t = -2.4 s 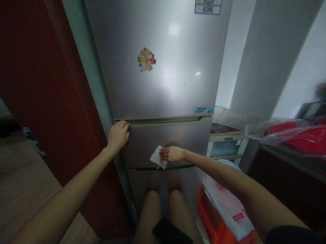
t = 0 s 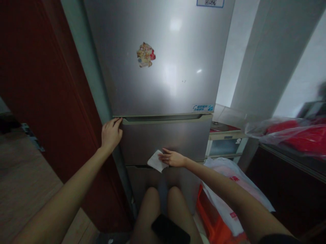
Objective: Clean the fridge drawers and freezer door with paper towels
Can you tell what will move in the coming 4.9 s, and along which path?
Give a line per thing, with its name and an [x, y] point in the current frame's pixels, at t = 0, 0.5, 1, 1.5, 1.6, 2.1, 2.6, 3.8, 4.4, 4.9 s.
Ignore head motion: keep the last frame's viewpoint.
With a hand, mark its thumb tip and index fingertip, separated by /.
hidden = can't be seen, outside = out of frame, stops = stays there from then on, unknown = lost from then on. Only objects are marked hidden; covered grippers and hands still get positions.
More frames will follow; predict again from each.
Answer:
white paper towel: [158, 161] [164, 141] [162, 156] [170, 135] [172, 126] [169, 161] [178, 128] [184, 161] [194, 126] [192, 161]
right hand: [165, 163]/[163, 163] [173, 142]/[168, 141] [169, 160]/[167, 160] [179, 137]/[174, 136] [182, 132]/[175, 129] [176, 162]/[173, 163] [187, 133]/[180, 131] [191, 163]/[187, 163] [201, 133]/[195, 131] [198, 163]/[194, 163]

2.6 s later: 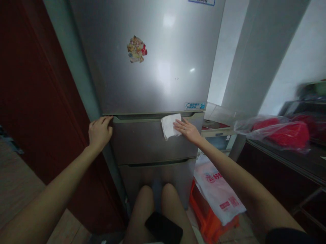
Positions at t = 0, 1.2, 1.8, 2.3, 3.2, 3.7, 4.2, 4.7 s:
white paper towel: [171, 126] [177, 158] [187, 124] [185, 158] [190, 158] [198, 160] [213, 125] [203, 117]
right hand: [180, 131]/[173, 129] [184, 160]/[180, 160] [194, 131]/[188, 128] [191, 160]/[187, 160] [196, 162]/[191, 162] [207, 161]/[205, 162] [218, 128]/[218, 126] [196, 122]/[196, 114]

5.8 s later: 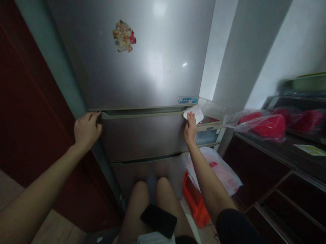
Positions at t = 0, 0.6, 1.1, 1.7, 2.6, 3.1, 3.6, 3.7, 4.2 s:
white paper towel: [194, 115] [192, 146] [195, 110] [192, 148] [194, 132] [191, 138] [189, 123] [190, 133] [187, 138]
right hand: [189, 124]/[188, 113] [186, 146]/[188, 143] [188, 116]/[190, 108] [188, 149]/[189, 144] [190, 137]/[191, 130] [186, 141]/[189, 136] [184, 132]/[185, 122] [186, 140]/[187, 132] [180, 141]/[183, 137]

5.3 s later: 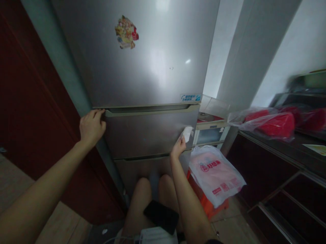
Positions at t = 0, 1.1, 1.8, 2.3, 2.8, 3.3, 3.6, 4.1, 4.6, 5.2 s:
white paper towel: [187, 134] [182, 133] [179, 147] [178, 132] [176, 132] [174, 138] [174, 118] [165, 151] [157, 113] [159, 148]
right hand: [181, 139]/[183, 134] [176, 139]/[179, 133] [175, 153]/[176, 146] [174, 134]/[176, 129] [172, 142]/[170, 133] [169, 141]/[171, 136] [168, 123]/[170, 115] [166, 158]/[160, 156] [162, 125]/[154, 123] [164, 153]/[160, 155]

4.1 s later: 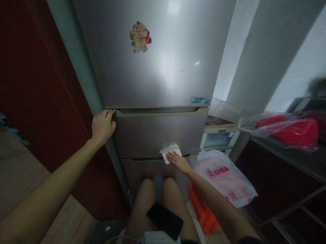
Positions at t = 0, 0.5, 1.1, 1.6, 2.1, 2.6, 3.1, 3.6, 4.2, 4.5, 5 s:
white paper towel: [171, 153] [166, 114] [165, 150] [158, 130] [159, 136] [151, 145] [150, 125] [145, 152] [142, 113] [141, 141] [139, 137]
left hand: [114, 120]/[116, 110] [114, 120]/[116, 110] [113, 120]/[116, 110] [113, 120]/[116, 110] [113, 120]/[116, 110] [113, 120]/[116, 111] [113, 120]/[116, 110] [113, 120]/[116, 111] [109, 117]/[115, 110] [107, 117]/[114, 110] [105, 116]/[114, 110]
right hand: [172, 160]/[165, 158] [170, 126]/[162, 124] [170, 155]/[166, 157] [163, 139]/[156, 138] [165, 142]/[160, 142] [156, 153]/[151, 151] [155, 133]/[150, 132] [150, 158]/[147, 156] [146, 124]/[139, 122] [146, 150]/[141, 149] [144, 143]/[141, 143]

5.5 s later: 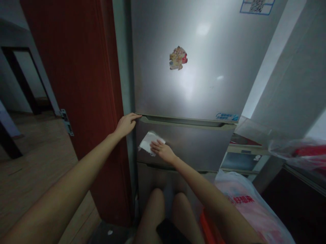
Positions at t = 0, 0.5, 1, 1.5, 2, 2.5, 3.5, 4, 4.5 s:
white paper towel: [151, 143] [150, 142] [145, 155] [137, 136] [134, 146] [136, 146] [139, 145] [144, 156] [140, 134]
right hand: [154, 153]/[151, 151] [154, 150]/[152, 150] [148, 162]/[146, 160] [142, 140]/[142, 141] [137, 151]/[137, 150] unknown

